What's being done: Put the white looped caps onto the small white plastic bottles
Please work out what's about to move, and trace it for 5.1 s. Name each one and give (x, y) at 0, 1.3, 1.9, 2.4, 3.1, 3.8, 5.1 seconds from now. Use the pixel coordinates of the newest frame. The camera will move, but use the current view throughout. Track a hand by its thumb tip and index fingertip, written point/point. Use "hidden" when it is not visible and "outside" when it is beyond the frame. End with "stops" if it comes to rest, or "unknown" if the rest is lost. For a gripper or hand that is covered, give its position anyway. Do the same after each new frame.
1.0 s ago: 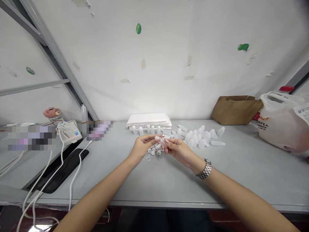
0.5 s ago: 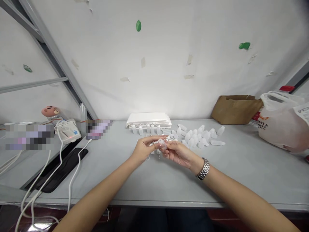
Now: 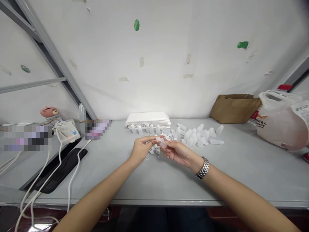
small white plastic bottle: (161, 142) (147, 135) (156, 137) (155, 139) (157, 142) (159, 146) (159, 147)
white looped cap: hidden (156, 154) (161, 141) (161, 140) (164, 138) (165, 143) (165, 143)
left hand: (159, 140)/(161, 138) (151, 134)/(152, 134) (154, 133)/(153, 136) (157, 136)/(154, 133) (161, 143)/(163, 136) (161, 142)/(163, 142) (162, 142)/(164, 151)
right hand: (163, 143)/(161, 142) (157, 156)/(154, 154) (163, 141)/(161, 142) (163, 140)/(163, 141) (166, 139)/(165, 138) (170, 142)/(165, 142) (166, 141)/(165, 143)

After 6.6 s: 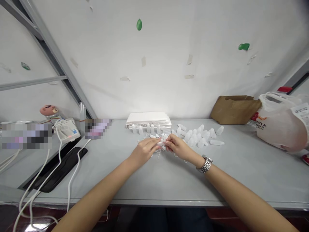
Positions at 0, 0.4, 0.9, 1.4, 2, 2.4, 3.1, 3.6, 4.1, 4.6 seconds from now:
small white plastic bottle: (160, 144) (160, 142) (162, 141) (158, 136) (160, 135) (163, 139) stops
white looped cap: (165, 142) (165, 140) (166, 139) (161, 136) (164, 133) (167, 136) (169, 137) (169, 137) (168, 137) (166, 135)
left hand: (160, 147)/(163, 140) (160, 144)/(162, 138) (159, 143)/(163, 138) (159, 136)/(160, 135) (161, 137)/(160, 133) (163, 142)/(164, 136) (163, 143)/(164, 137) (163, 143)/(165, 138) (161, 143)/(164, 139) (160, 142)/(163, 137)
right hand: (165, 141)/(168, 145) (166, 138)/(169, 146) (167, 134)/(171, 149) (166, 141)/(162, 138) (174, 129)/(169, 130) (174, 129)/(168, 136) (172, 131)/(169, 136) (171, 132)/(170, 139) (169, 134)/(167, 138) (173, 129)/(171, 134)

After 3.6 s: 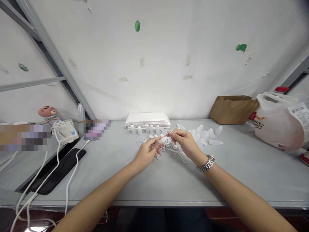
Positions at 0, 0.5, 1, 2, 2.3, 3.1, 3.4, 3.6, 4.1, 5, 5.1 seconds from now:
small white plastic bottle: (163, 140) (162, 140) (161, 139) (124, 127) (125, 129) (131, 130) (132, 130) stops
white looped cap: (168, 137) (167, 137) (165, 136) (125, 124) (126, 127) (131, 127) (133, 127) stops
left hand: (162, 144)/(164, 138) (160, 144)/(163, 139) (159, 143)/(162, 137) (129, 125)/(127, 121) (131, 130)/(129, 127) (135, 133)/(134, 128) (136, 132)/(135, 130) (137, 132)/(137, 128) (135, 132)/(135, 126) (137, 126)/(128, 120) (137, 125)/(131, 121)
right hand: (170, 132)/(169, 139) (168, 134)/(166, 139) (172, 130)/(170, 134) (173, 129)/(170, 130) (172, 129)/(170, 131) (174, 128)/(171, 128) (172, 130)/(169, 131) (171, 133)/(168, 133) (170, 134)/(167, 132) (170, 132)/(170, 130) (171, 130)/(171, 127)

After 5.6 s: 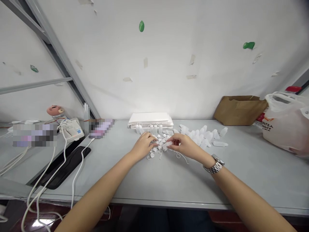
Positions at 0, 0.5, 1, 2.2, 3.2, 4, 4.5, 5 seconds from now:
white looped cap: (137, 126) (138, 126) (136, 126) (143, 130) (137, 126) (132, 125) hidden hidden
small white plastic bottle: (168, 144) (168, 152) (167, 153) (166, 153) (166, 153) (167, 141) stops
left hand: (157, 143)/(158, 141) (141, 130)/(137, 124) (139, 127)/(137, 126) (146, 132)/(144, 128) (142, 129)/(139, 125) (140, 128)/(133, 122) (134, 133)/(133, 126) (137, 132)/(136, 127)
right hand: (169, 146)/(168, 145) (169, 157)/(168, 156) (167, 158)/(168, 157) (167, 158)/(166, 157) (168, 158)/(166, 157) (164, 146)/(172, 149) stops

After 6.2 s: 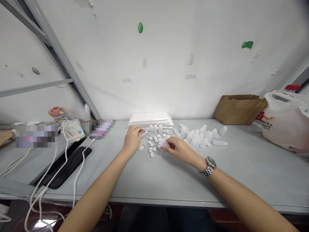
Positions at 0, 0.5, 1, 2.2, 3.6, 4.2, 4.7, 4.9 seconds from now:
white looped cap: (144, 132) (158, 136) stops
left hand: (143, 131)/(145, 133) (157, 134)/(154, 137) (155, 134)/(153, 136) (158, 134)/(159, 131) (154, 132)/(155, 133) (157, 137)/(156, 134) (158, 137)/(155, 134) (158, 137)/(155, 131)
right hand: (163, 147)/(172, 150) (164, 143)/(172, 148) (165, 141)/(173, 147) (163, 144)/(164, 145) (162, 145)/(164, 145) (163, 145)/(163, 144) (166, 145)/(162, 138) (163, 143)/(164, 149)

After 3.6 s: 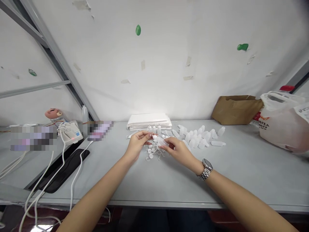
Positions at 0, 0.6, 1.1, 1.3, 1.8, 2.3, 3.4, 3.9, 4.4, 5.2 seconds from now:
left hand: (152, 133)/(153, 134) (156, 138)/(154, 135) (157, 138)/(154, 135) (157, 138)/(154, 132) (158, 138)/(158, 136) (159, 139)/(159, 135) (156, 137)/(156, 136) (159, 140)/(159, 138) (156, 137)/(157, 136) (159, 139)/(159, 138)
right hand: (161, 146)/(163, 146) (161, 146)/(162, 145) (164, 146)/(161, 139) (162, 144)/(163, 151) (162, 144)/(161, 145) (165, 137)/(163, 143) (164, 139)/(162, 144) (164, 143)/(164, 145) (160, 145)/(162, 144) (161, 145)/(163, 147)

